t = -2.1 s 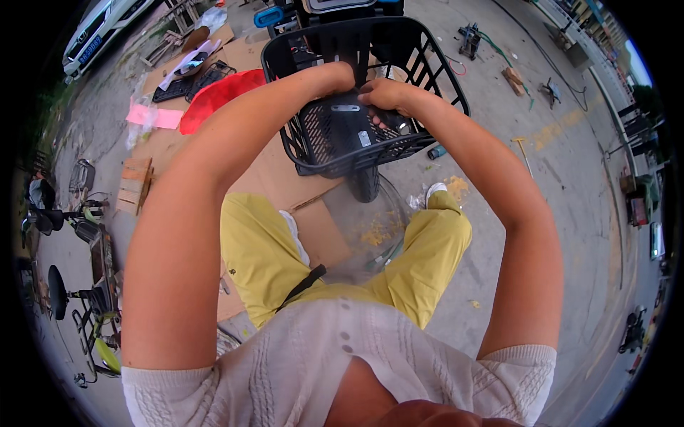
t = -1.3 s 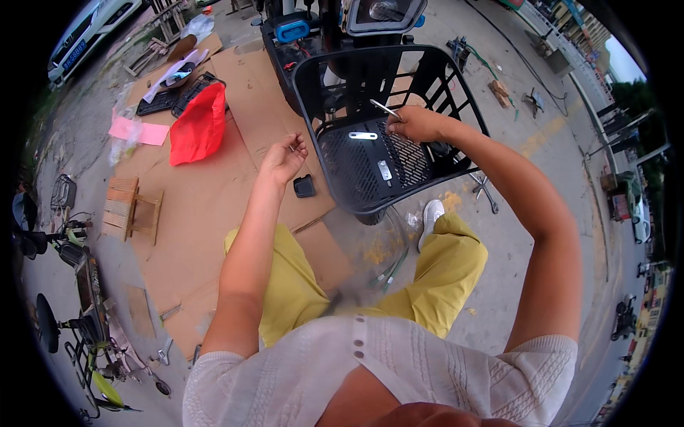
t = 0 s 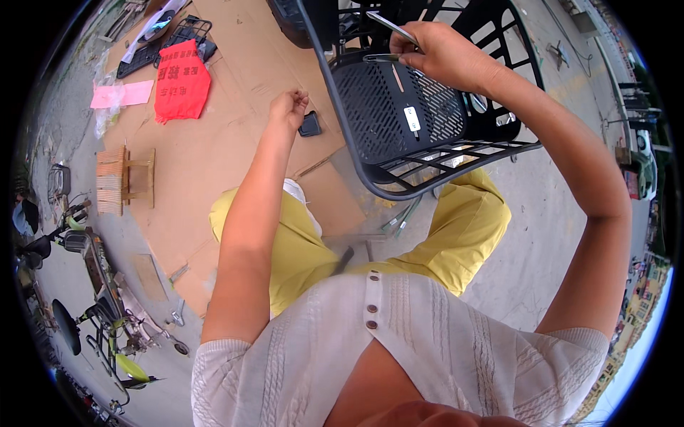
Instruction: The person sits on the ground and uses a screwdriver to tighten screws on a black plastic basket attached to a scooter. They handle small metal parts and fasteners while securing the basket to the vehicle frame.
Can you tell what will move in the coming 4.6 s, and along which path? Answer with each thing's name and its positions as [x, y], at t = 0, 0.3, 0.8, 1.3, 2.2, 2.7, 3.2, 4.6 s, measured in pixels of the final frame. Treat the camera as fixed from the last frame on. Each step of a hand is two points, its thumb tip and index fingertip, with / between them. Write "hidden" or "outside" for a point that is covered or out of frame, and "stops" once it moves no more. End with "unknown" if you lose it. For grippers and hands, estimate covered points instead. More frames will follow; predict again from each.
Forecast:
black-handled screwdriver: [409, 38] [575, 119] [509, 213] [527, 226] [528, 226] [529, 226] [530, 226] [450, 216]
slotted silver metal plate: [382, 58] [465, 116] [530, 183] [537, 217] [536, 220] [537, 222] [537, 221] [457, 185]
left hand: [296, 91]/[301, 89] [309, 142]/[314, 143] [412, 170]/[413, 171] [393, 121]/[385, 123] [408, 127]/[402, 124] [404, 127]/[399, 125] [402, 133]/[399, 130] [288, 164]/[291, 163]
right hand: [409, 55]/[403, 48] [588, 66]/[586, 68] [528, 191]/[524, 189] [535, 217]/[532, 217] [535, 220]/[532, 218] [536, 221]/[532, 219] [537, 221]/[533, 218] [459, 188]/[459, 189]

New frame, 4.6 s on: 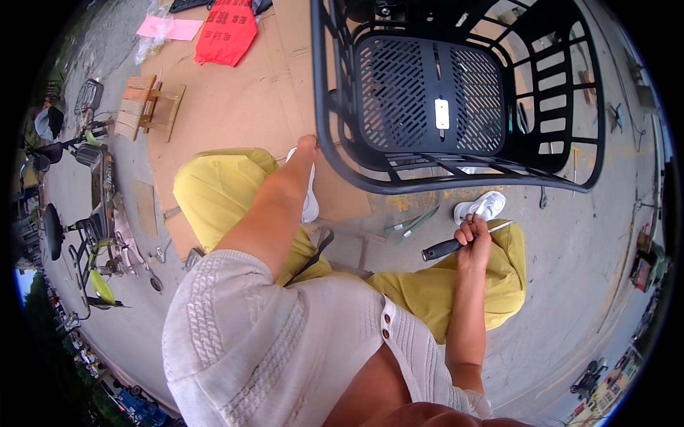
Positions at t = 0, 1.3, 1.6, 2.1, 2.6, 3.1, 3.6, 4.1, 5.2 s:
black-handled screwdriver: [457, 243] [378, 190] [373, 184] [361, 174] [373, 196] [404, 255] [443, 130] [456, 56] [480, 163]
slotted silver metal plate: [477, 213] [359, 169] [352, 163] [340, 150] [327, 184] [358, 223] [241, 37] [311, 32] [366, 197]
small metal fastener: hidden hidden [303, 131] [300, 129] [317, 123] hidden hidden hidden hidden
left hand: [321, 134]/[325, 135] [304, 137]/[308, 137] [308, 133]/[304, 131] [302, 129]/[300, 130] [316, 115]/[318, 112] [343, 226]/[341, 213] [226, 42]/[260, 53] [306, 37]/[324, 37] [350, 210]/[364, 194]
right hand: [478, 218]/[477, 219] [365, 175]/[366, 174] [358, 168]/[359, 167] [346, 156]/[347, 156] [340, 187]/[341, 182] [371, 230]/[370, 223] [488, 77]/[487, 72] [473, 70]/[470, 65] [395, 209]/[420, 201]

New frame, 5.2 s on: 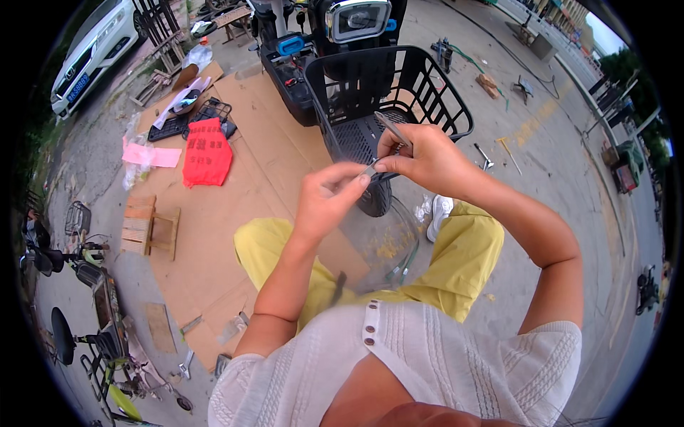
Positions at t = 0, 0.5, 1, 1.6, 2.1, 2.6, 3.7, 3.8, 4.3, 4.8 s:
black-handled screwdriver: [402, 139] [406, 231] [367, 261] [336, 231] stops
slotted silver metal plate: [370, 170] [371, 234] [323, 238] [361, 263] [383, 126] [345, 118] [353, 113] stops
black plastic scooter basket: [383, 112] [383, 112] [383, 112] [383, 112] [383, 112] [377, 126] [375, 125] [376, 125] [374, 124] [385, 121]
left hand: [366, 178]/[368, 173] [366, 235]/[363, 234] [326, 235]/[325, 238] [361, 266]/[356, 268] [291, 186]/[303, 196] [301, 93]/[305, 93] [314, 95]/[306, 89] [315, 94]/[306, 88] [317, 93]/[306, 86] [324, 91]/[313, 85]
right hand: [383, 166]/[389, 158] [378, 227]/[382, 234] [359, 240]/[365, 246] [364, 265]/[363, 261] [406, 128]/[409, 123] [364, 116]/[365, 113] [364, 110]/[368, 103] [363, 110]/[369, 103] [367, 112]/[368, 106] [370, 111]/[371, 105]

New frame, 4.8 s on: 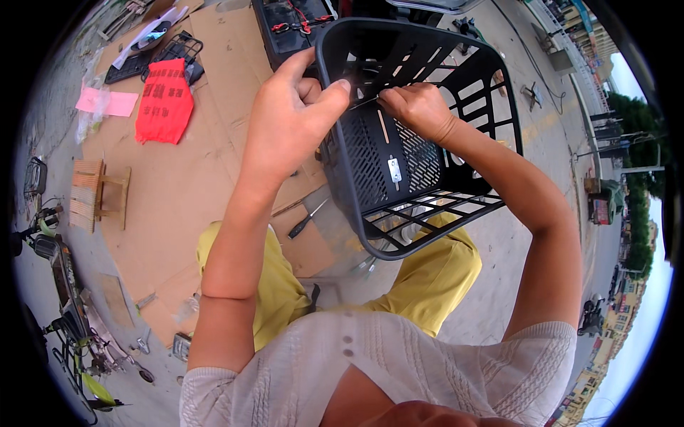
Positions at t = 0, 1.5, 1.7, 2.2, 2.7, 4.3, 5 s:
slotted silver metal plate: [366, 102] [355, 98] [355, 100] [355, 99] [347, 101] [361, 100] [356, 101]
black plastic scooter basket: [415, 139] [412, 165] [412, 162] [419, 154] [418, 145] [404, 141] [413, 131]
left hand: [343, 83]/[321, 58] [317, 73]/[320, 77] [312, 76]/[320, 73] [311, 73]/[319, 69] [300, 84]/[311, 79] [328, 69]/[329, 73] [338, 74]/[341, 48]
right hand: [389, 105]/[393, 98] [370, 95]/[376, 104] [368, 94]/[364, 105] [368, 96]/[358, 103] [362, 100]/[351, 107] [374, 100]/[387, 101] [388, 106]/[384, 100]

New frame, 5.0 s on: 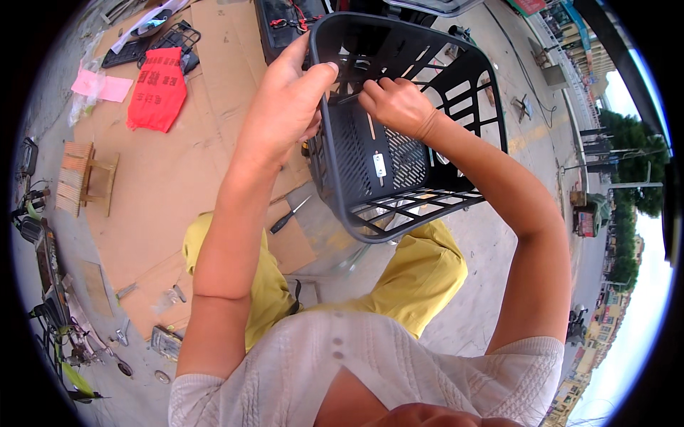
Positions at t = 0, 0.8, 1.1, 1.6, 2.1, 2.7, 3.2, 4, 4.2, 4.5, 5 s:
slotted silver metal plate: [347, 98] [358, 94] [358, 97] hidden hidden hidden [365, 95] [349, 95] stops
black plastic scooter basket: [402, 128] [407, 131] [406, 138] [404, 138] [403, 143] [408, 153] [404, 143] [386, 138] [386, 139] [380, 139] [386, 142]
small metal fastener: hidden [304, 91] [314, 93] [310, 92] [335, 95] [342, 96] hidden hidden hidden hidden hidden
left hand: [332, 66]/[338, 42] [290, 74]/[298, 79] [305, 93]/[309, 90] [300, 93]/[310, 92] [331, 96]/[338, 92] [336, 95]/[340, 90] [348, 77]/[354, 77] [355, 78]/[359, 78] [357, 81]/[363, 79] [357, 79]/[366, 76] [353, 71]/[356, 72]
right hand: [379, 106]/[375, 99] [373, 95]/[388, 94] [376, 98]/[390, 98] [379, 98]/[393, 99] [380, 99]/[394, 99] [396, 105]/[394, 98] [384, 105]/[387, 100] [369, 98]/[381, 95] [369, 100]/[381, 96] [369, 99]/[380, 94] [379, 102]/[380, 96]

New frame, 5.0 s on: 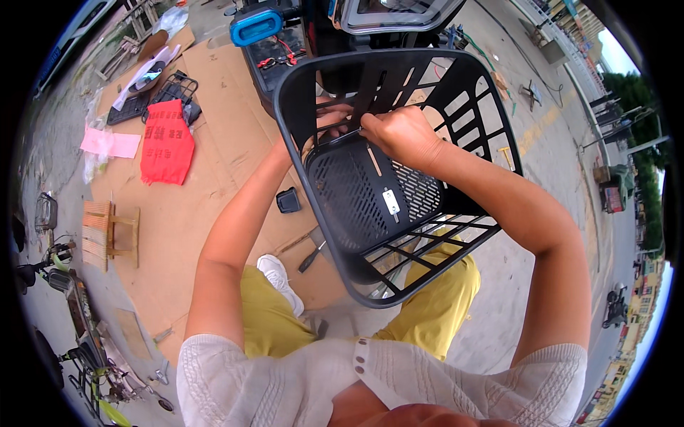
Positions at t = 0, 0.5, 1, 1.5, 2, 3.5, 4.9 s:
slotted silver metal plate: [346, 136] [353, 137] [351, 137] [347, 136] [345, 137] [346, 136] [362, 132]
black plastic scooter basket: [391, 176] [407, 178] [400, 180] [396, 175] [388, 173] [384, 172] [416, 163]
left hand: [343, 109]/[348, 107] [340, 131]/[343, 124] [337, 119]/[340, 118] [352, 111]/[354, 110] [352, 115]/[349, 122] [351, 117]/[354, 110] [354, 117]/[359, 117]

